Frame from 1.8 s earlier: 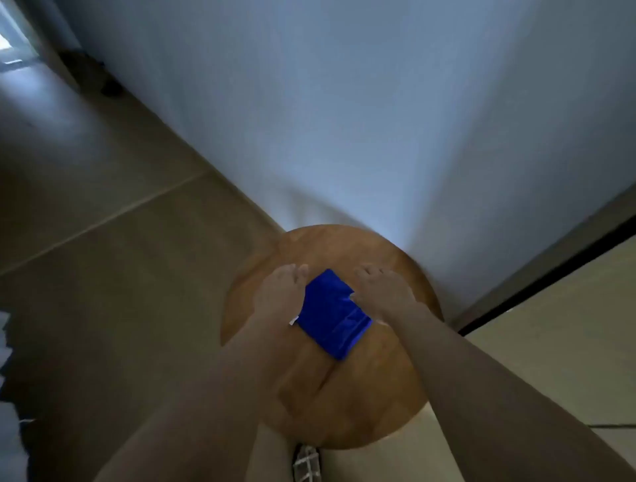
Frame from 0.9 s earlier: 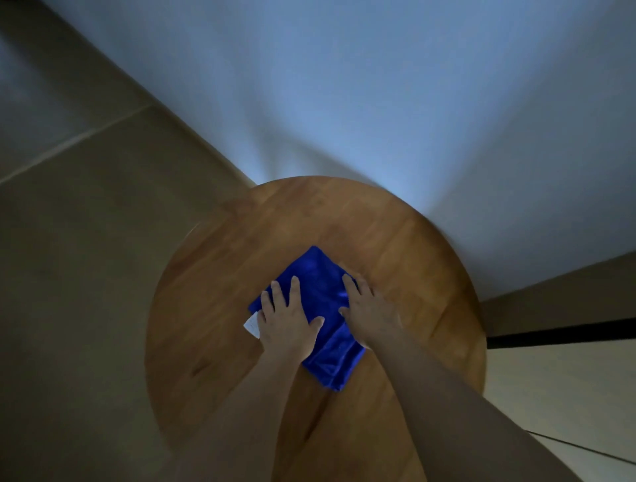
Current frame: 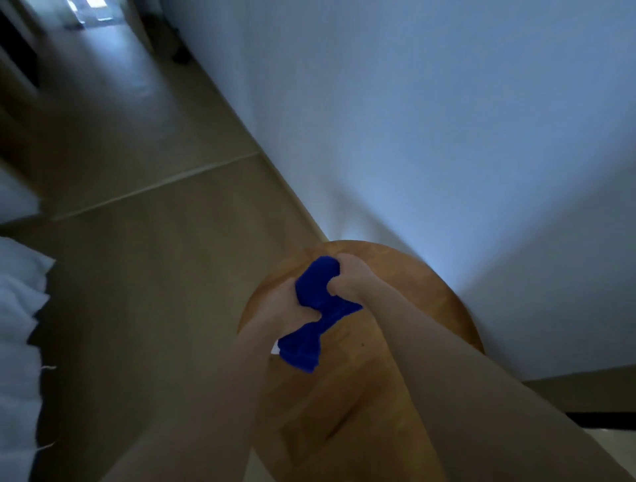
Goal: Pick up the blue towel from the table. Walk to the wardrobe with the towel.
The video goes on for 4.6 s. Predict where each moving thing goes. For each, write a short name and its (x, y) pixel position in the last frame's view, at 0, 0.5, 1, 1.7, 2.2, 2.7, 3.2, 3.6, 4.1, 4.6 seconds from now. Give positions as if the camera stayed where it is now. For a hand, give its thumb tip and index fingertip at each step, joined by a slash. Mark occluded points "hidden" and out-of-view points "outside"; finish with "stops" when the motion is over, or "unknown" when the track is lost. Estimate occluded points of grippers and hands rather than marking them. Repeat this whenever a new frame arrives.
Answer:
blue towel: (316, 300) (222, 301) (50, 281) outside (44, 90) (70, 52) (37, 12) outside outside outside
left hand: (317, 315)/(312, 292) (227, 320)/(204, 293) (30, 310)/(24, 278) outside (26, 100)/(21, 85) (56, 60)/(53, 49) (25, 19)/(20, 9) outside outside outside
right hand: (331, 287)/(328, 272) (231, 289)/(222, 284) (52, 275)/(53, 264) (5, 176)/outside (55, 84)/(50, 76) (79, 49)/(75, 42) (46, 7)/(40, 2) outside outside outside

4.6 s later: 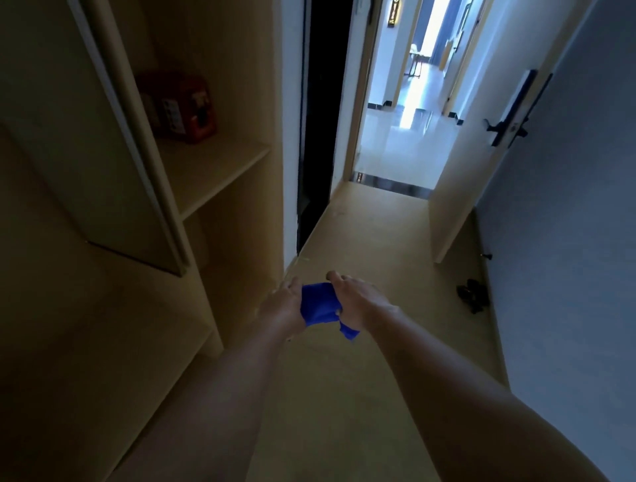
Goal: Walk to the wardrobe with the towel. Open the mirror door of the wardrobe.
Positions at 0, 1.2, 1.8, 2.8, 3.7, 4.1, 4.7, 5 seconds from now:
blue towel: (320, 303) (229, 164) (203, 159) (231, 147) stops
wardrobe mirror door: (79, 134) (79, 134) (79, 134) (79, 134) (81, 89) (115, 90) (149, 90) (164, 85)
left hand: (299, 320)/(301, 290) (219, 183)/(208, 167) (205, 180)/(181, 161) (153, 179)/(141, 177) (153, 199)/(141, 187) (173, 218)/(156, 203) (202, 230)/(190, 219) (212, 235)/(198, 220)
right hand: (341, 309)/(330, 280) (243, 164)/(232, 156) (217, 172)/(198, 145) (183, 164)/(158, 165) (153, 162)/(132, 152) (175, 165)/(171, 161) (213, 169)/(211, 169) (235, 163)/(231, 164)

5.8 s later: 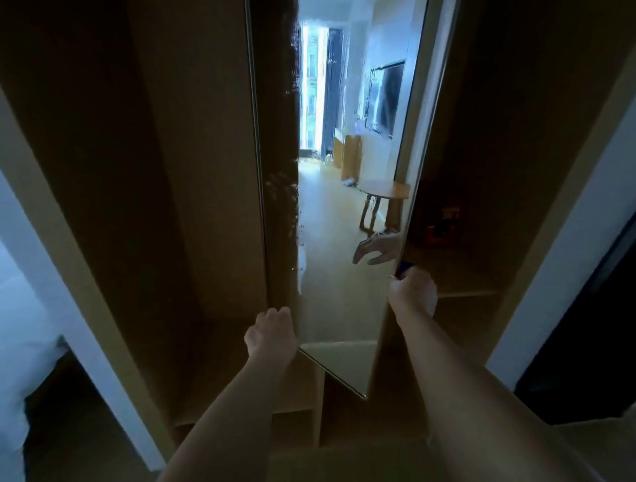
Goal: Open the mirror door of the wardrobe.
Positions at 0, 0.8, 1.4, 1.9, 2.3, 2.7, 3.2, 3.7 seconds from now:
wardrobe mirror door: (336, 189) (340, 201) (346, 192) (338, 190) (342, 208) (348, 210) (351, 201) (342, 189)
left hand: (283, 330)/(287, 313) (293, 328)/(291, 309) (280, 325)/(282, 315) (293, 314)/(292, 300) (292, 338)/(293, 326) (291, 339)/(293, 320) (269, 335)/(270, 325) (257, 309)/(229, 273)
right hand: (390, 276)/(400, 281) (391, 279)/(391, 277) (403, 276)/(401, 276) (388, 271)/(388, 271) (380, 299)/(384, 299) (398, 313)/(401, 311) (422, 296)/(421, 291) (414, 275)/(424, 273)

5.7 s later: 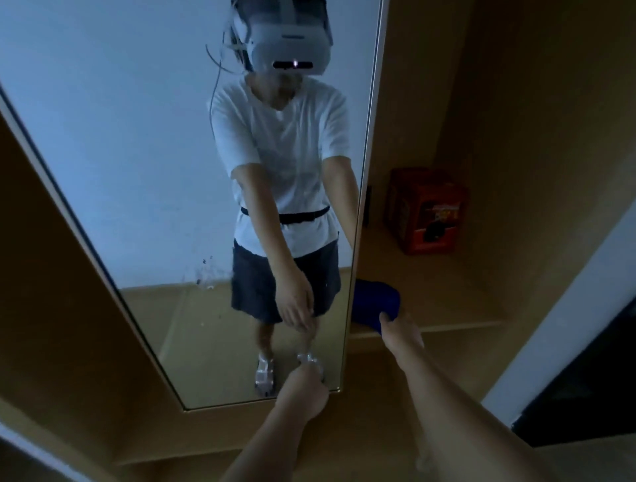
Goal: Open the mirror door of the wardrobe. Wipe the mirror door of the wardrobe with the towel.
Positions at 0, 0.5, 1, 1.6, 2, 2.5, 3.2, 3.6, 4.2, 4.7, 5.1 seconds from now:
blue towel: (374, 303) (371, 305) (418, 350) (375, 463) outside outside outside outside outside (211, 423) (118, 322)
right hand: (383, 309)/(399, 308) (376, 299)/(386, 314) (441, 348)/(445, 328) (404, 470)/(401, 414) (356, 468)/(352, 454) (318, 452)/(297, 434) outside outside/(197, 463) (250, 405)/(247, 420) (199, 342)/(214, 328) (64, 232)/(92, 209)

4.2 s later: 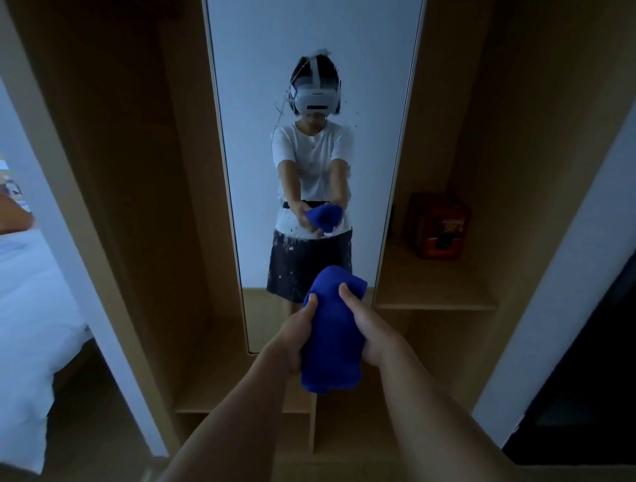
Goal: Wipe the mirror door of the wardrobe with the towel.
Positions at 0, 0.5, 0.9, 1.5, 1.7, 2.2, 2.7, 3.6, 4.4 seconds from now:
blue towel: (333, 330) (314, 291) (284, 233) (279, 59) outside outside outside outside outside
wardrobe mirror door: (312, 179) (312, 179) (312, 179) (312, 179) (322, 93) (328, 77) (334, 71) (331, 67) (335, 65)
left hand: (319, 296)/(335, 317) (309, 244)/(309, 264) (265, 187)/(281, 198) (192, 60)/(212, 70) (177, 59)/(197, 69) (186, 18)/(220, 52) (202, 2)/(223, 36) (199, 2)/(223, 35) (202, 5)/(224, 44)
right hand: (333, 285)/(324, 307) (311, 250)/(310, 255) (268, 190)/(274, 183) (273, 2)/outside outside outside outside outside outside

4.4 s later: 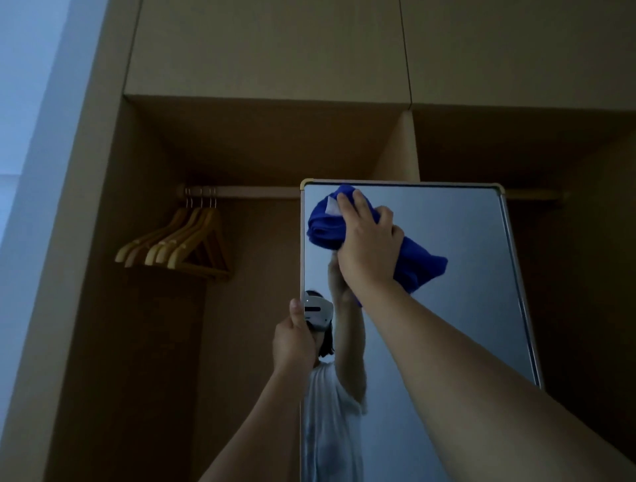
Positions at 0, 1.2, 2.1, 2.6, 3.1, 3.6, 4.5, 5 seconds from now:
blue towel: (370, 241) (352, 254) (388, 238) (392, 227) (473, 238) (498, 244) (390, 286) (406, 298)
wardrobe mirror door: (417, 333) (416, 324) (417, 329) (413, 329) (411, 330) (406, 325) (409, 342) (411, 345)
right hand: (348, 235)/(344, 188) (318, 254)/(319, 210) (363, 226)/(374, 180) (374, 224)/(368, 183) (460, 227)/(469, 185) (479, 230)/(502, 190) (363, 296)/(366, 245) (370, 304)/(380, 255)

